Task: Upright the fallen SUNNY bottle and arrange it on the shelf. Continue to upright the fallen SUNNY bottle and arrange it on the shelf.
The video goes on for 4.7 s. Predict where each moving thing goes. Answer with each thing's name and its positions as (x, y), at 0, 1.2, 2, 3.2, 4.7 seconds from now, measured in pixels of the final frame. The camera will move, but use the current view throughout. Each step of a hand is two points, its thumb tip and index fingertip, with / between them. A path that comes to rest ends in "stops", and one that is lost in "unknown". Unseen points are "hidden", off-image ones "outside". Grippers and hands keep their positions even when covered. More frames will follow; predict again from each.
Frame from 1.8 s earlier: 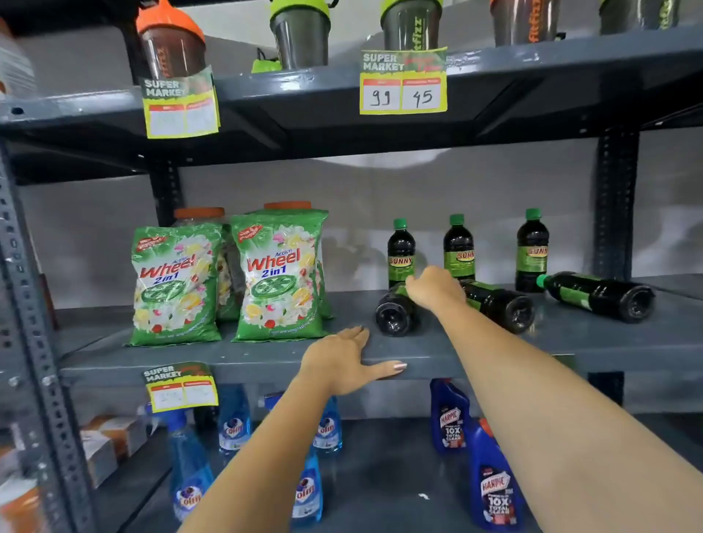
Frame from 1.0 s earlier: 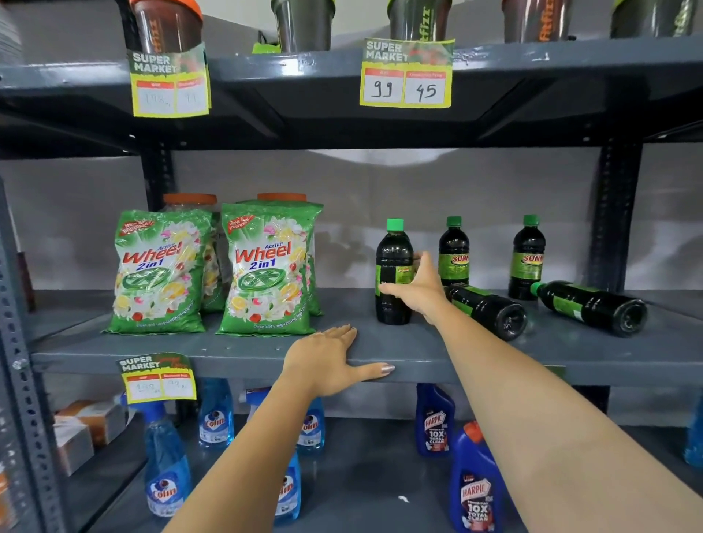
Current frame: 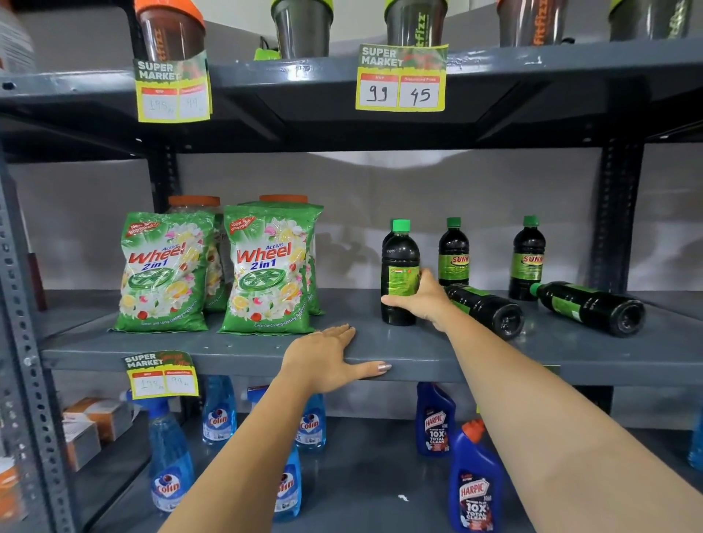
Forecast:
dark SUNNY bottle with green cap: (400, 274) (403, 274) (405, 274) (407, 289) (407, 289)
dark SUNNY bottle with green cap: (484, 309) (484, 309) (484, 309) (484, 309) (478, 272)
left hand: (386, 366)/(355, 325) (386, 365)/(355, 325) (385, 366)/(354, 326) (396, 356)/(374, 331) (490, 375)/(471, 344)
right hand: (382, 299)/(406, 276) (389, 301)/(413, 281) (382, 318)/(408, 297) (504, 244)/(502, 255) (456, 292)/(489, 274)

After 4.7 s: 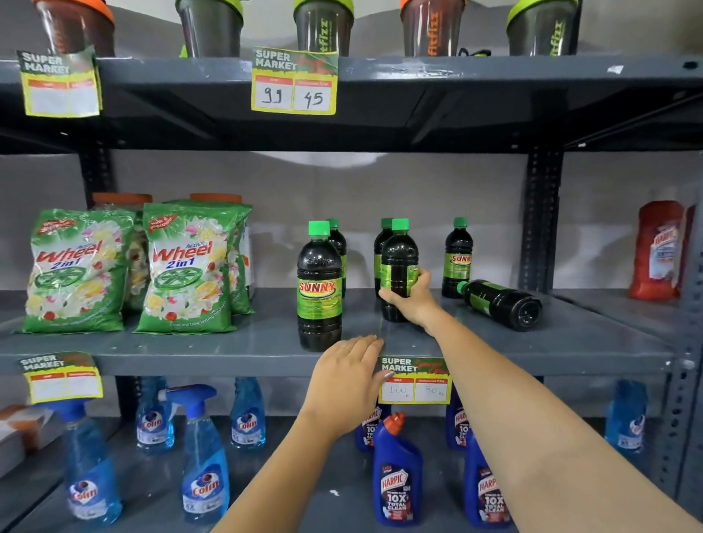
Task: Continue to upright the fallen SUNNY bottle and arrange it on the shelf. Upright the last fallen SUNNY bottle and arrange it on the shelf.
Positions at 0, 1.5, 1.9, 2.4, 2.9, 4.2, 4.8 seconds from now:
dark SUNNY bottle with green cap: (400, 271) (401, 273) (399, 272) (398, 274) (397, 276) (400, 286) (400, 286)
left hand: (391, 370)/(380, 340) (391, 369)/(380, 340) (391, 369)/(380, 342) (390, 368)/(381, 337) (390, 368)/(380, 337) (461, 347)/(451, 322) (464, 363)/(450, 347)
right hand: (378, 291)/(413, 273) (379, 295)/(409, 275) (376, 296)/(405, 274) (372, 297)/(407, 276) (378, 307)/(393, 291) (523, 242)/(528, 239) (486, 299)/(505, 298)

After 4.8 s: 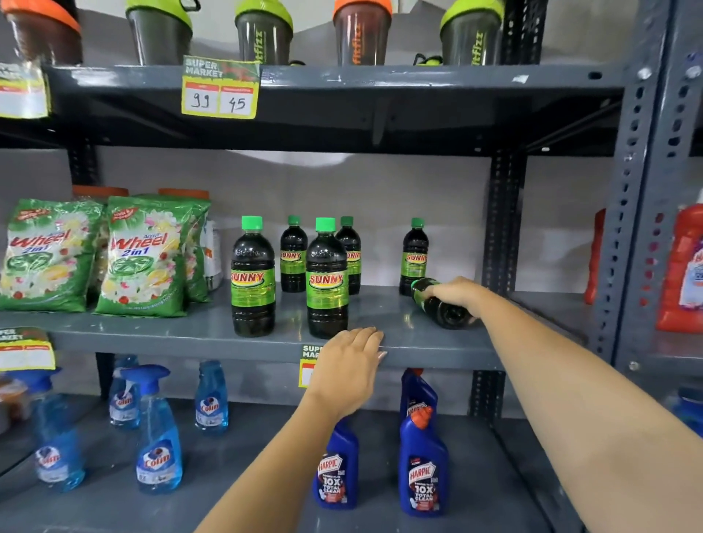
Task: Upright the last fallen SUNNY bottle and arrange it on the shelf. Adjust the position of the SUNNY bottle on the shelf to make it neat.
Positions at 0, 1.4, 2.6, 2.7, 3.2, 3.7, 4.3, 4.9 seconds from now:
dark SUNNY bottle with green cap: (442, 303) (427, 269) (422, 269) (422, 269) (422, 269) (430, 278) (437, 283) (436, 284)
left hand: (380, 353)/(376, 340) (381, 352)/(378, 336) (380, 353)/(378, 334) (380, 353)/(378, 335) (380, 353)/(379, 335) (379, 355)/(377, 336) (379, 340)/(383, 308) (356, 319)/(325, 284)
right hand: (421, 296)/(445, 296) (404, 292)/(437, 279) (401, 294)/(447, 270) (402, 296)/(440, 272) (402, 296)/(429, 284) (407, 312)/(437, 295) (410, 316)/(461, 285) (413, 327)/(444, 299)

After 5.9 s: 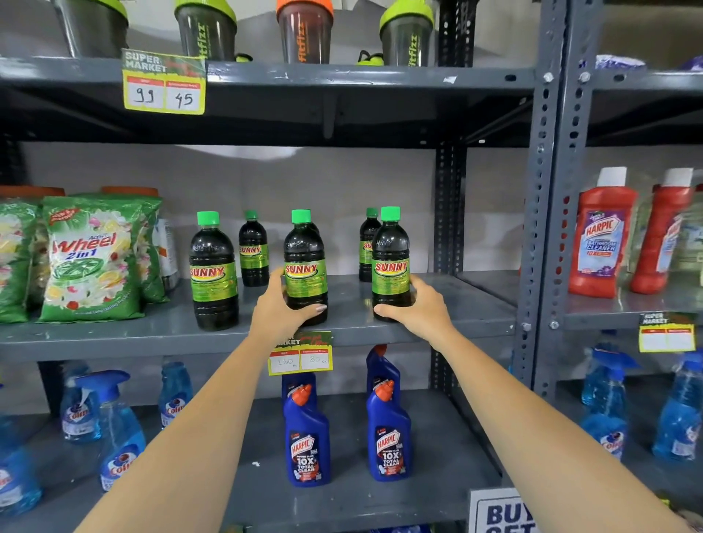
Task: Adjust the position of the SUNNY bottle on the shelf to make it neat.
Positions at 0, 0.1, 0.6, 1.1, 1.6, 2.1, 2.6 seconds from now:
left hand: (324, 307)/(294, 271) (323, 307)/(294, 269) (322, 309)/(297, 271) (312, 294)/(285, 265) (227, 313)/(199, 283) (228, 318)/(211, 295) (229, 319)/(213, 296)
right hand: (374, 308)/(393, 281) (374, 308)/(393, 281) (375, 307)/(394, 281) (381, 292)/(436, 259) (280, 310)/(316, 286) (278, 313)/(309, 290) (272, 314)/(300, 293)

